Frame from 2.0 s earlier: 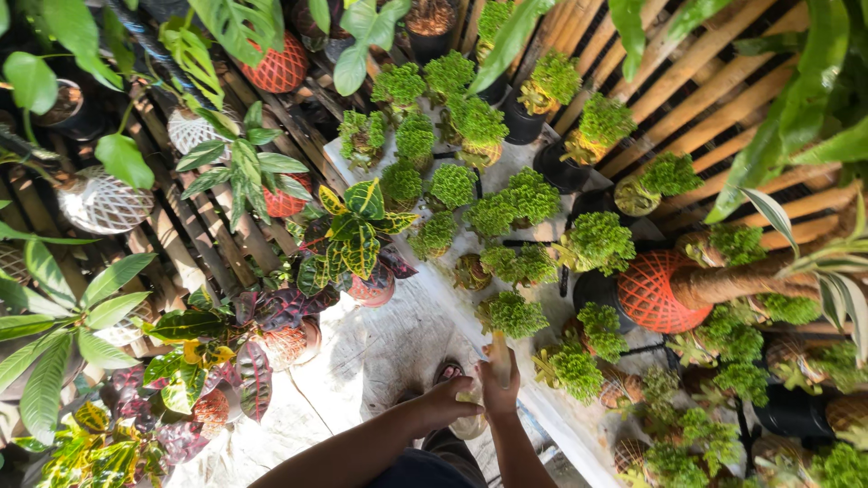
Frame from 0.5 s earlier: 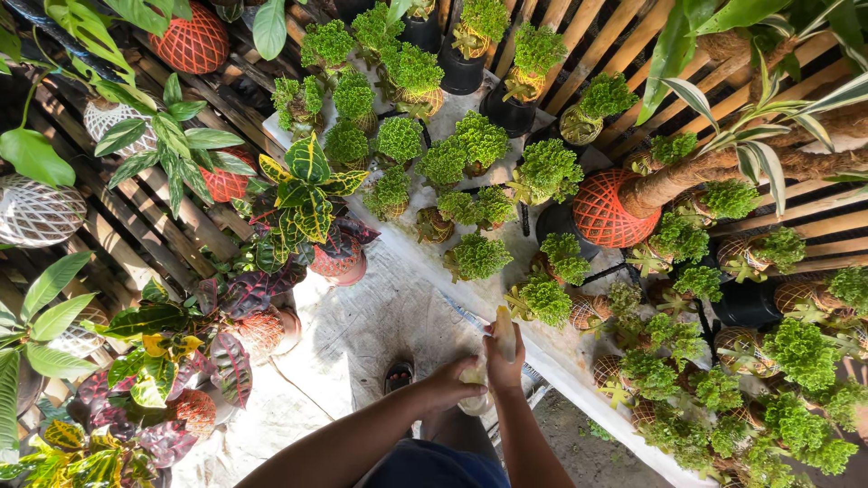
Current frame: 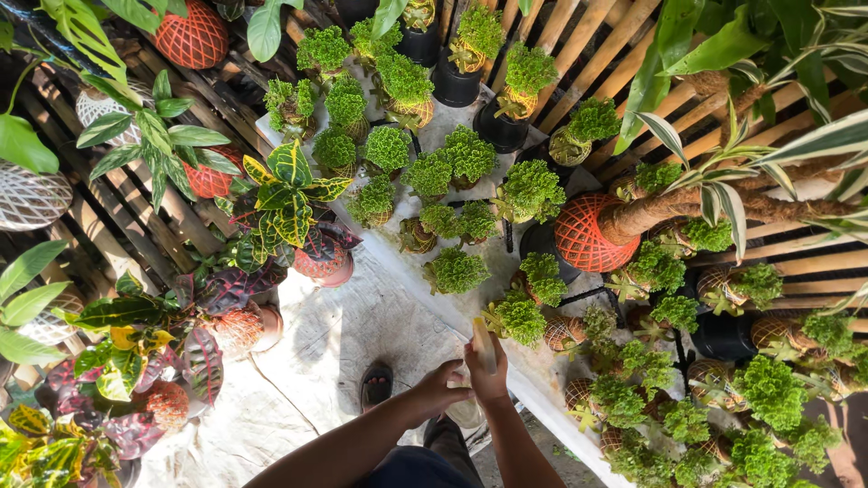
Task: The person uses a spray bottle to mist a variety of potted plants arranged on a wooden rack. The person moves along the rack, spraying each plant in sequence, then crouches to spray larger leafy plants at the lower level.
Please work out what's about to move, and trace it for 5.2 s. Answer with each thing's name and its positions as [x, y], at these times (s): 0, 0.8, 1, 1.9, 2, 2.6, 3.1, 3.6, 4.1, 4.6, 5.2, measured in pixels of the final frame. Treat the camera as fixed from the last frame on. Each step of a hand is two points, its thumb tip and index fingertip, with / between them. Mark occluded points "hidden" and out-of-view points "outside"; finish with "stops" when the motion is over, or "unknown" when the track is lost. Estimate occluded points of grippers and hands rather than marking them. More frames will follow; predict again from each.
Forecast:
clear spray bottle with yellow nozzle: [473, 378] [480, 367] [486, 369] [475, 367] [472, 364] [482, 372] [471, 377] [469, 380] [475, 387] [499, 411] [512, 424]
left hand: [469, 395]/[457, 366] [490, 392]/[471, 363] [493, 396]/[477, 364] [479, 395]/[463, 360] [478, 394]/[461, 361] [484, 398]/[471, 366] [476, 400]/[461, 372] [476, 404]/[459, 373] [477, 406]/[466, 382] [483, 417]/[480, 390] [501, 432]/[493, 401]
right hand: [467, 346]/[470, 340] [472, 348]/[472, 334] [481, 346]/[485, 336] [469, 345]/[473, 335] [467, 350]/[469, 334] [478, 348]/[482, 340] [466, 357]/[467, 346] [463, 357]/[466, 344] [470, 371]/[469, 350] [505, 379]/[515, 366] [517, 385]/[525, 377]

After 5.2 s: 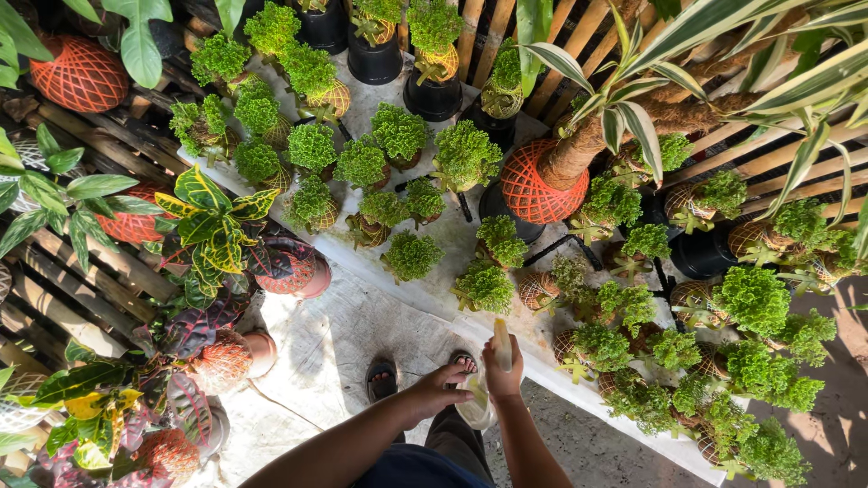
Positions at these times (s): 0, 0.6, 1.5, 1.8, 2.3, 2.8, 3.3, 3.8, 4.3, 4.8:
clear spray bottle with yellow nozzle: [486, 385] [488, 397] [491, 392] [494, 392] [505, 360] [464, 358] [291, 331] [216, 349] [236, 351] [291, 336]
left hand: [472, 396]/[464, 368] [483, 401]/[474, 372] [484, 397]/[474, 370] [485, 393]/[475, 369] [485, 370]/[480, 351] [419, 357]/[414, 337] [261, 387]/[264, 373] [196, 400]/[201, 388] [223, 349]/[220, 338] [227, 333]/[219, 322]
right hand: [485, 346]/[491, 337] [486, 368]/[492, 354] [493, 360]/[498, 346] [491, 359]/[496, 349] [497, 349]/[496, 336] [451, 345]/[449, 324] [279, 318]/[274, 301] [201, 340]/[195, 329] [224, 349]/[221, 336] [280, 327]/[275, 314]

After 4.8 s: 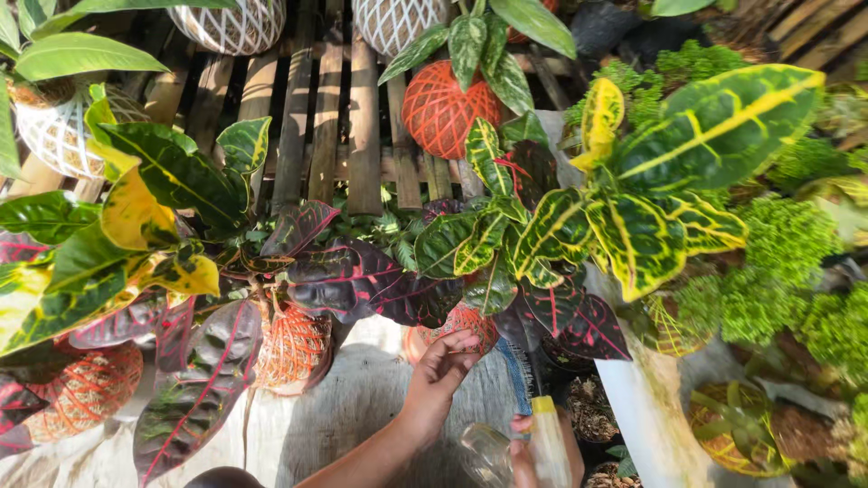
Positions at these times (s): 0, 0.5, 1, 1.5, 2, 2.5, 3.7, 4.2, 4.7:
clear spray bottle with yellow nozzle: [526, 454] [510, 459] [509, 429] [534, 428] [530, 440] [524, 458] [477, 467] [542, 475] outside
left hand: [467, 364]/[468, 339] [519, 323]/[518, 316] [494, 314]/[494, 311] [516, 342]/[509, 316] [525, 312]/[514, 299] [475, 329]/[468, 322] [447, 359]/[444, 350] [477, 384]/[484, 371] [501, 399]/[507, 381]
right hand: [522, 425]/[530, 400] [504, 440]/[514, 418] [504, 404]/[510, 390] [529, 403]/[542, 389] [522, 421]/[535, 400] [518, 435]/[532, 417] [467, 448]/[467, 427] [535, 444]/[548, 424] [568, 462]/[578, 435]

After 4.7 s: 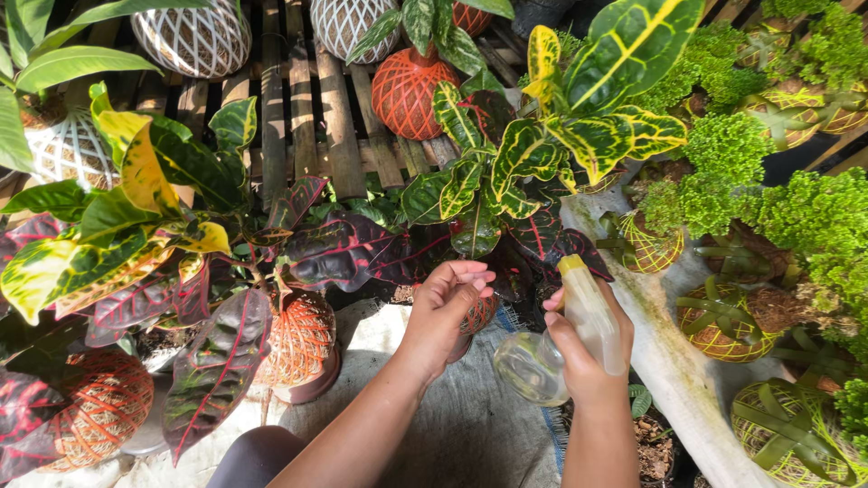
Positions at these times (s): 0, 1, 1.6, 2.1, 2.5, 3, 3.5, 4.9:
clear spray bottle with yellow nozzle: [566, 342] [622, 329] [548, 300] [477, 261] [449, 265] [487, 288] [485, 311] [507, 346]
left hand: [481, 283]/[484, 270] [573, 375]/[580, 282] [577, 312]/[558, 242] [509, 249]/[495, 228] [475, 248]/[462, 224] [514, 281]/[504, 254] [504, 312]/[498, 287] [521, 353]/[517, 328]
right hand: [554, 315]/[559, 284] [604, 306]/[642, 271] [527, 339]/[585, 246] [481, 331]/[505, 265] [475, 339]/[488, 283] [477, 361]/[485, 303] [490, 354]/[502, 305] [509, 377]/[514, 343]

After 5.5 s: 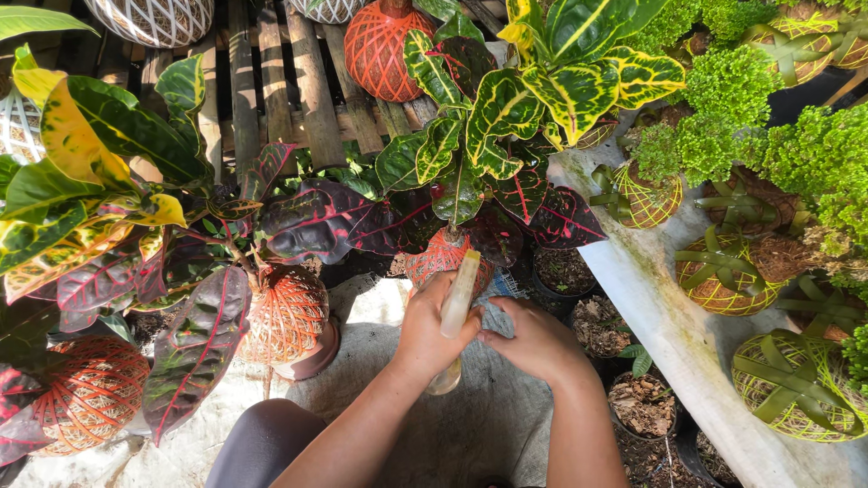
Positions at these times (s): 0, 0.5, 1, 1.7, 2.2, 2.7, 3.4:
clear spray bottle with yellow nozzle: [453, 320] [463, 307] [445, 329] [406, 363] [348, 384] [346, 384] [374, 345]
left hand: [477, 315]/[467, 288] [487, 301]/[474, 278] [470, 319]/[454, 303] [427, 350]/[418, 334] [367, 358]/[352, 350] [366, 361]/[353, 346] [400, 330]/[386, 313]
right hand: [481, 338]/[494, 300] [478, 337]/[494, 298] [477, 343]/[489, 304] [432, 416]/[422, 326] [358, 434]/[363, 358] [358, 429]/[364, 357] [382, 401]/[393, 334]

